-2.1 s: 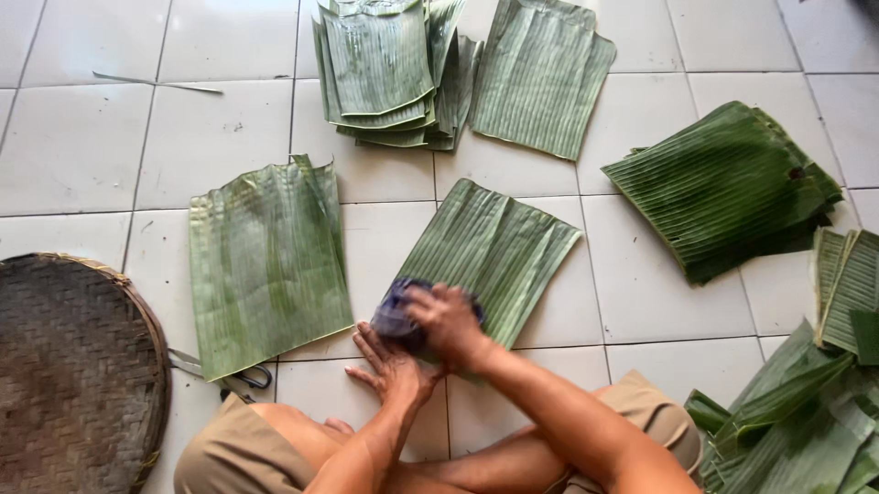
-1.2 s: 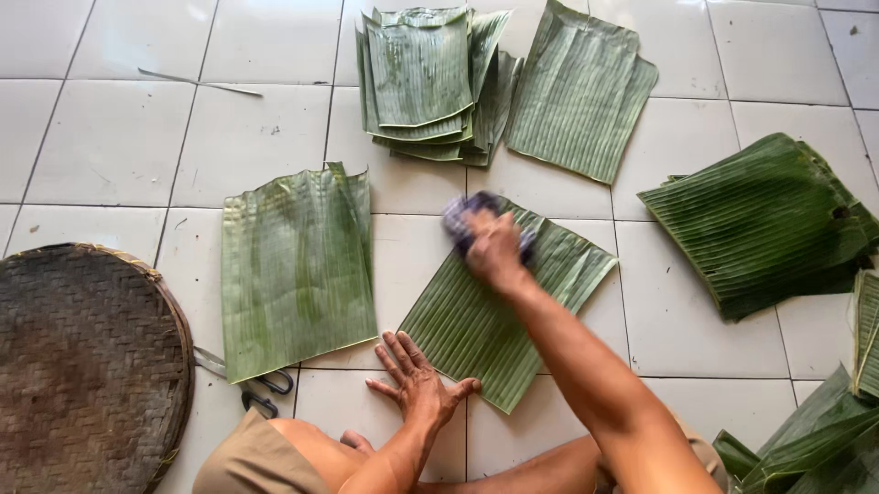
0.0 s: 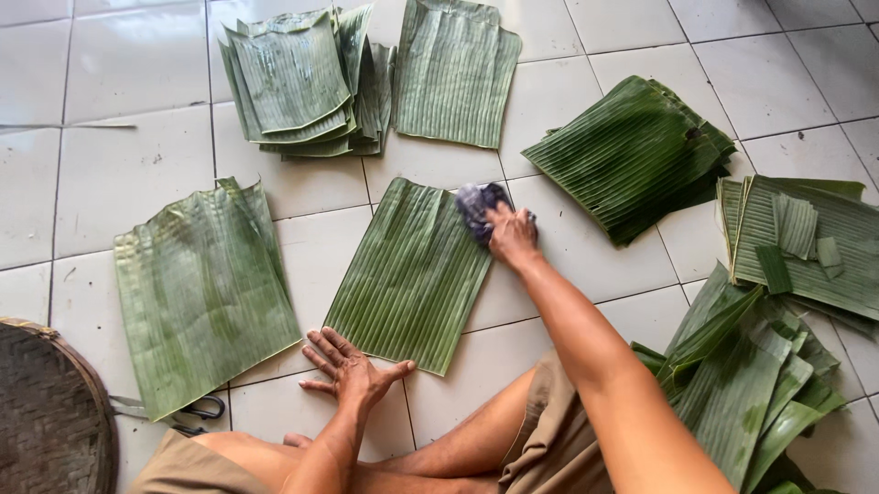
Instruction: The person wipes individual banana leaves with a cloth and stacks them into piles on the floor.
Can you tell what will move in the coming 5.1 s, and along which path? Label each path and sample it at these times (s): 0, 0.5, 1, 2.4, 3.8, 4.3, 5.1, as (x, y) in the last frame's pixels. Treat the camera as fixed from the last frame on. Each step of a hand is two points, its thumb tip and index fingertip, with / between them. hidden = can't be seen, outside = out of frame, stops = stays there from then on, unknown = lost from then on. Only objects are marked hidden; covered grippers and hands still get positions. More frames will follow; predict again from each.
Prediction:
purple striped cloth: (482, 210) (466, 305) (454, 329) (579, 229) (527, 221) (475, 234) (411, 229)
ribbed banana leaf piece: (413, 277) (416, 276) (416, 271) (639, 149) stops
banana leaf piece with a notched corner: (455, 75) (455, 75) (455, 75) (455, 75) (480, 84) (420, 274) (427, 276)
left hand: (417, 368)/(326, 331) (371, 340)/(324, 332) (344, 322)/(325, 330) (607, 231)/(637, 206) (429, 140)/(434, 139) (351, 310)/(326, 315) (360, 328)/(335, 318)
right hand: (503, 234)/(488, 219) (480, 314)/(460, 299) (482, 331)/(454, 312) (586, 222)/(583, 219) (530, 230)/(539, 220) (484, 253)/(493, 211) (421, 243)/(401, 231)

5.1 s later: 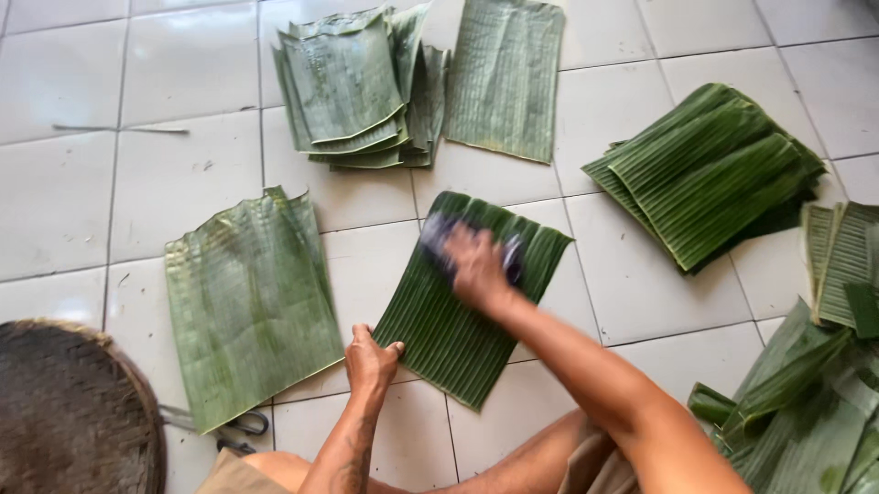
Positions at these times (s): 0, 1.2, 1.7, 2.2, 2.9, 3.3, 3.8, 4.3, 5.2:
purple striped cloth: (456, 244) (525, 244) (437, 227) (464, 367) (539, 314) (431, 353) (483, 269) (471, 203) (461, 217)
left hand: (398, 345)/(373, 333) (402, 342)/(374, 331) (399, 343)/(373, 332) (404, 338)/(374, 319) (461, 406)/(469, 389) (429, 384)/(376, 333) (452, 376)/(378, 332) stops
right hand: (466, 261)/(445, 246) (527, 268)/(516, 243) (437, 249)/(425, 225) (479, 392)/(447, 372) (551, 313)/(541, 316) (466, 377)/(429, 356) (499, 300)/(493, 290) (487, 222)/(471, 201) (472, 217)/(455, 202)

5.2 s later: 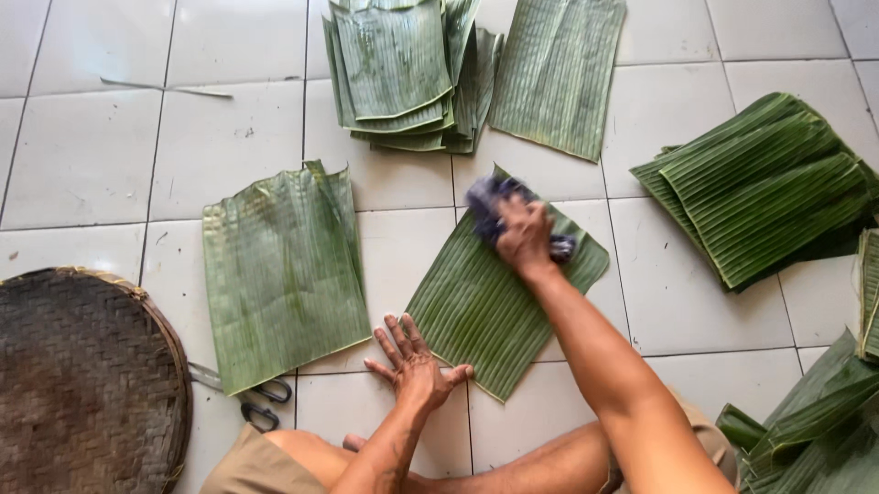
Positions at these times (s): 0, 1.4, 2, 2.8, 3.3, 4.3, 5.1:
purple striped cloth: (501, 211) (505, 336) (536, 342) (539, 350) (590, 307) (610, 281) (715, 253)
banana leaf piece with a notched corner: (503, 285) (510, 286) (507, 282) (516, 269) outside (758, 153) (758, 187)
left hand: (475, 370)/(402, 317) (478, 387)/(404, 325) (449, 349)/(402, 314) (457, 292)/(447, 280) outside (738, 218)/(778, 217) (716, 228)/(752, 212)
right hand: (513, 213)/(496, 195) (528, 362)/(501, 341) (551, 364)/(533, 336) (559, 357)/(541, 353) (610, 316)/(583, 300) (624, 287)/(599, 279) (727, 265)/(745, 239)

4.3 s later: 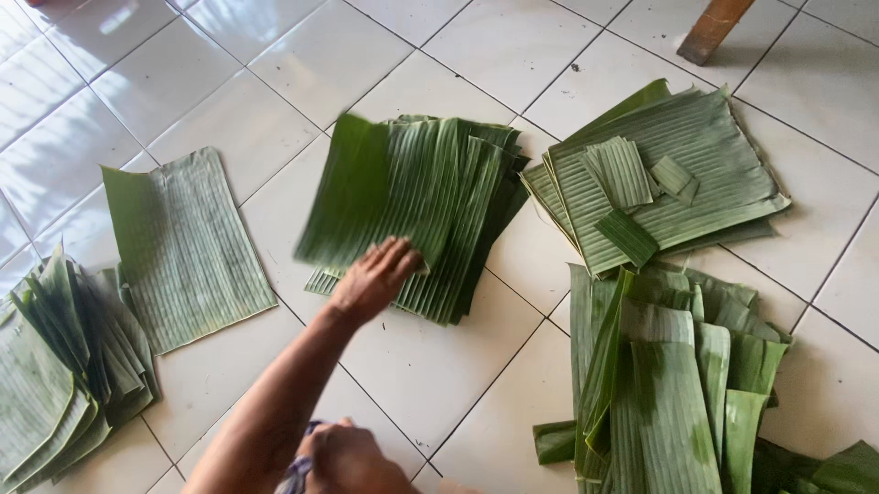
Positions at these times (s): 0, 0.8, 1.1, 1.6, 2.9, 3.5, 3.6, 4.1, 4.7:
purple striped cloth: (302, 464) (373, 347) (352, 349) (343, 366) outside outside outside outside outside
banana leaf piece with a notched corner: (385, 195) (406, 219) stops
banana leaf piece with a yellowish edge: (188, 250) (188, 250) (187, 244) (235, 246) (327, 394) (346, 367) (341, 359) stops
left hand: (397, 273)/(418, 252) (388, 296)/(393, 267) (277, 286)/(233, 281) (229, 351)/(223, 338) outside outside outside outside outside
right hand: (303, 473)/(307, 455) (393, 346)/(386, 313) (376, 352)/(366, 318) (366, 366)/(353, 334) outside outside outside outside outside

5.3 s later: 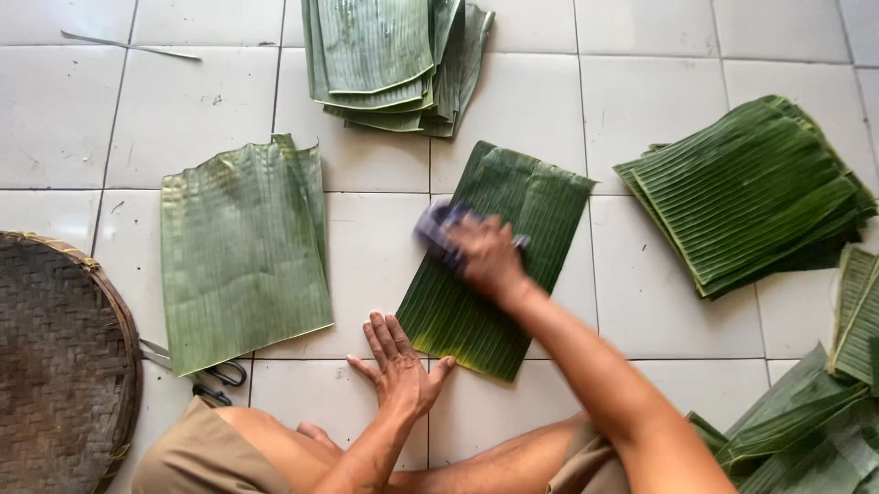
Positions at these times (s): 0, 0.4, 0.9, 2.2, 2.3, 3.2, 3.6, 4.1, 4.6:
purple striped cloth: (450, 235) (456, 257) (557, 188) (621, 328) (622, 324) (509, 202) (447, 214) (427, 331) (480, 299)
banana leaf piece with a yellowish edge: (496, 261) (499, 265) (492, 264) (493, 230) (482, 234) (490, 272) (492, 274) (495, 257) (492, 265)
left hand: (453, 359)/(386, 318) (454, 361)/(387, 320) (455, 363)/(390, 321) (441, 375)/(465, 379) (462, 373)/(482, 373) (455, 376)/(387, 314) stops
right hand: (474, 249)/(439, 225) (479, 274)/(446, 244) (572, 221)/(560, 186) (633, 339)/(626, 329) (631, 330)/(625, 319) (523, 231)/(517, 192) (466, 222)/(444, 200) (432, 357)/(419, 333) (502, 326)/(477, 296)

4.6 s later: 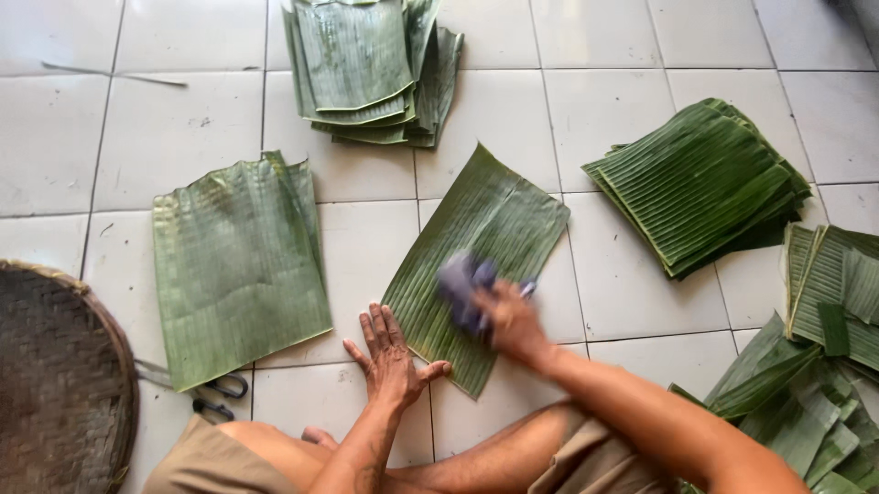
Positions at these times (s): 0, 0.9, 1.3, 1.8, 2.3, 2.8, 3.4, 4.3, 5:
purple striped cloth: (470, 290) (473, 371) (486, 347) (516, 234) (481, 189) (465, 162) (533, 320) (634, 267) (442, 315)
banana leaf piece with a yellowish edge: (475, 268) (475, 273) (483, 275) (490, 274) (485, 268) (484, 271) (541, 238) (765, 183) (724, 186)
left hand: (451, 366)/(383, 310) (439, 366)/(377, 309) (407, 331)/(388, 310) (416, 334)/(393, 323) (416, 329)/(386, 319) (415, 331)/(388, 324) (449, 267)/(444, 254) (643, 245)/(694, 240) (381, 251)/(374, 230)
right hand: (493, 314)/(467, 287) (502, 395)/(482, 391) (507, 362)/(489, 352) (539, 248)/(520, 222) (500, 196)/(481, 190) (476, 172)/(465, 174) (540, 301)/(532, 281) (650, 266)/(641, 259) (439, 310)/(437, 301)

